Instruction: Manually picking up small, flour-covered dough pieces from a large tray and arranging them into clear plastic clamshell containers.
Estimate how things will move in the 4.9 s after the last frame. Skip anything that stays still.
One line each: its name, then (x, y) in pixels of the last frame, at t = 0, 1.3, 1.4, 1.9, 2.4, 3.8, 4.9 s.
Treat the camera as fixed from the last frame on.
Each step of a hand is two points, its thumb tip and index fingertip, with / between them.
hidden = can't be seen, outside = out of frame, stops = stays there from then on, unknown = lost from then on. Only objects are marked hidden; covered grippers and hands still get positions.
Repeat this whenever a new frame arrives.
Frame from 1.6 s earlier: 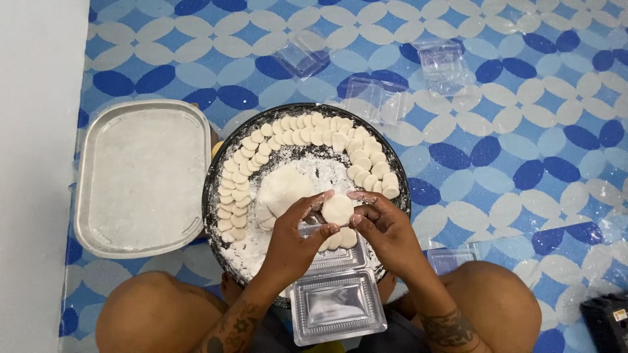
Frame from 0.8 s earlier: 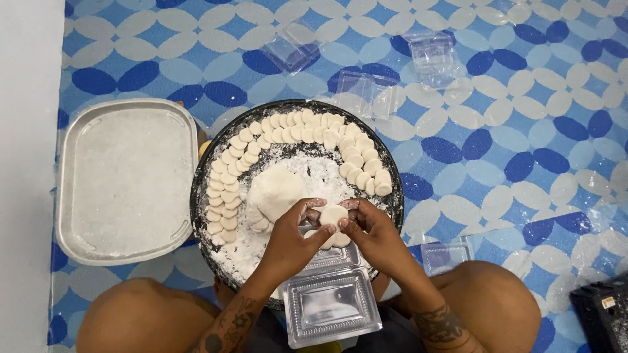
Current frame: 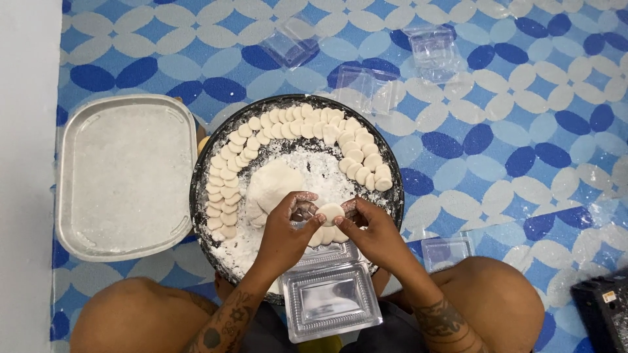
round white dough disc: (330, 214) (330, 222) (329, 222) (328, 223) (324, 223) (300, 236) (300, 238)
left hand: (321, 217)/(315, 200) (323, 220)/(326, 207) (323, 220)/(326, 211) (321, 222)/(324, 211) (316, 217)/(318, 206) (292, 234)/(291, 232) (295, 231)/(295, 223)
right hand: (339, 220)/(339, 217) (337, 221)/(332, 212) (337, 222)/(331, 213) (334, 222)/(327, 212) (330, 224)/(328, 205) (309, 242)/(310, 236) (316, 228)/(321, 227)

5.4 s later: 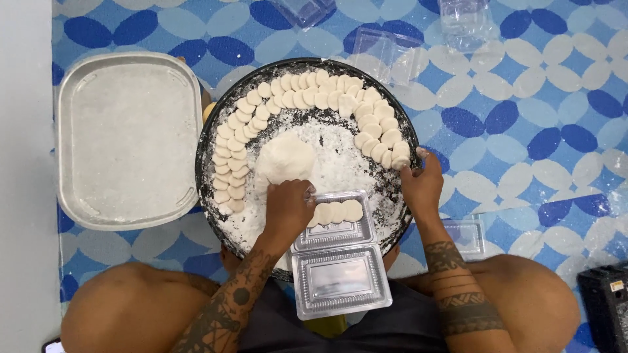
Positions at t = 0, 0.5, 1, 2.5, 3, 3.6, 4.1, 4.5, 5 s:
round white dough disc: (400, 161) (400, 160) (384, 169) (370, 194) (365, 183) (358, 175) (363, 172) (351, 174) (348, 184)
left hand: (312, 200)/(312, 194) (335, 196)/(333, 190) (355, 192)/(350, 183) (364, 184)/(369, 174) (363, 186)/(360, 170) (352, 171)/(353, 176) (362, 171)/(362, 176) (348, 177)/(349, 164) (340, 186)/(342, 173)
right hand: (409, 168)/(424, 151) (399, 169)/(404, 161) (386, 167)/(386, 159) (368, 174)/(364, 174) (371, 175)/(364, 175) (356, 183)/(361, 163) (370, 166)/(363, 170) (349, 177)/(347, 172) (354, 183)/(352, 168)

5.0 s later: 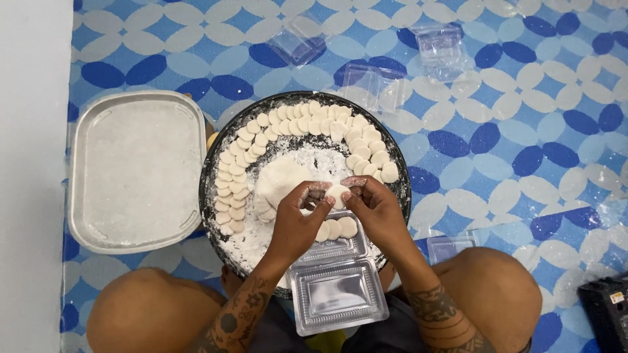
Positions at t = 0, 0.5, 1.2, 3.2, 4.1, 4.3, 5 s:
round white dough disc: (338, 196) (340, 209) (328, 212) hidden (357, 231) (351, 228) (353, 241)
left hand: (331, 199)/(333, 187) (332, 214)/(333, 201) (317, 210)/(322, 210) (317, 169)/(315, 173) (352, 233)/(351, 231) (349, 228)/(348, 227) (347, 244)/(341, 244)
right hand: (344, 196)/(342, 183) (346, 202)/(346, 184) (335, 218)/(333, 194) unknown

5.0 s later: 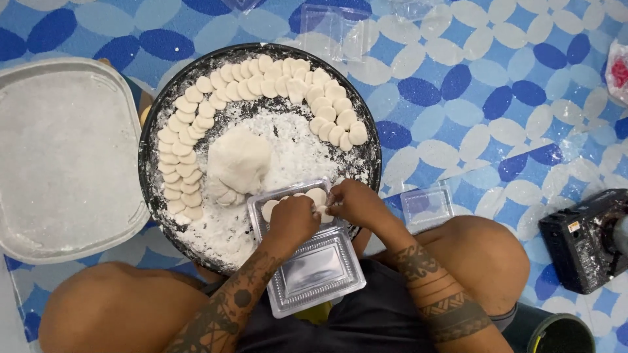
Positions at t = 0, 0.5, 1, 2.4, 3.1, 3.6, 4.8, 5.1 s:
round white dough disc: (358, 132) (358, 132) (357, 132) (331, 170) (315, 193) (316, 188) (316, 193) (311, 192)
left hand: (319, 217)/(313, 217) (314, 213)/(316, 206) (303, 214)/(307, 197) (298, 206)/(294, 196) (311, 194)/(310, 192) (308, 186)/(311, 189) (309, 193)/(311, 193) (301, 200)/(304, 193)
right hand: (328, 211)/(331, 208) (341, 175)/(342, 166) (361, 150)/(366, 122) (338, 173)/(336, 157) (314, 204)/(312, 180) (322, 197)/(318, 175) (319, 197)/(316, 189) (317, 197)/(314, 183)

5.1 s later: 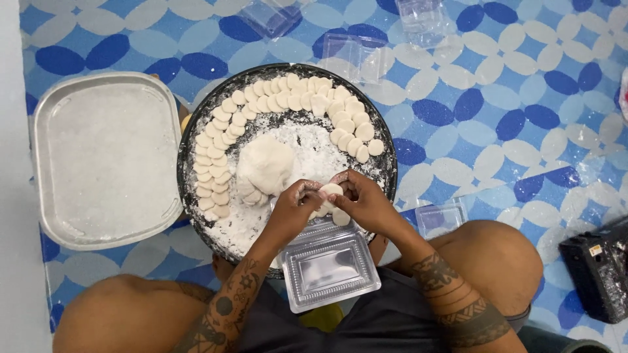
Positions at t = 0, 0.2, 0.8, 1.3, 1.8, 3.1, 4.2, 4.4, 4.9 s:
round white dough disc: (331, 193) (325, 195) (308, 198) (309, 205) (315, 205) (313, 200) (317, 199) (318, 201) (316, 197)
left hand: (323, 197)/(325, 193) (319, 204)/(316, 190) (306, 208)/(303, 191) (305, 205)/(307, 208) (311, 207)/(312, 206) (308, 200)/(309, 186) (312, 203)/(311, 188) (311, 202)/(312, 193) (308, 200)/(310, 187)
right hand: (336, 198)/(333, 186) (332, 198)/(328, 184) (313, 200)/(309, 187) (314, 209)/(309, 188) (318, 203)/(311, 190) (324, 206)/(319, 181) (328, 201)/(323, 186) (328, 202)/(325, 191) (325, 205)/(321, 183)

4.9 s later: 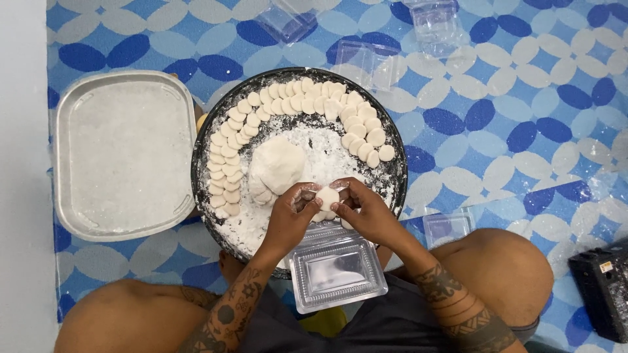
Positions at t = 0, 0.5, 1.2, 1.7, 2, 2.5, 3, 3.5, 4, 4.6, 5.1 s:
round white dough disc: (327, 198) (328, 197) (335, 200) (335, 199) (337, 197) (339, 198) (336, 197) (342, 195) stops
left hand: (319, 201)/(321, 188) (318, 197)/(318, 182) (325, 202)/(323, 189) (324, 198)/(327, 191) (325, 200)/(329, 195) (328, 201)/(331, 197) (326, 196)/(328, 190) (333, 201)/(334, 200) (330, 197)/(336, 200) (337, 200)/(341, 202) (342, 201)/(342, 203)
right hand: (335, 207)/(331, 185) (339, 202)/(334, 180) (342, 195)/(338, 174) (338, 200)/(335, 181) (339, 199)/(337, 179) (344, 200)/(342, 179) (341, 202)/(338, 179) (346, 202)/(348, 175) stops

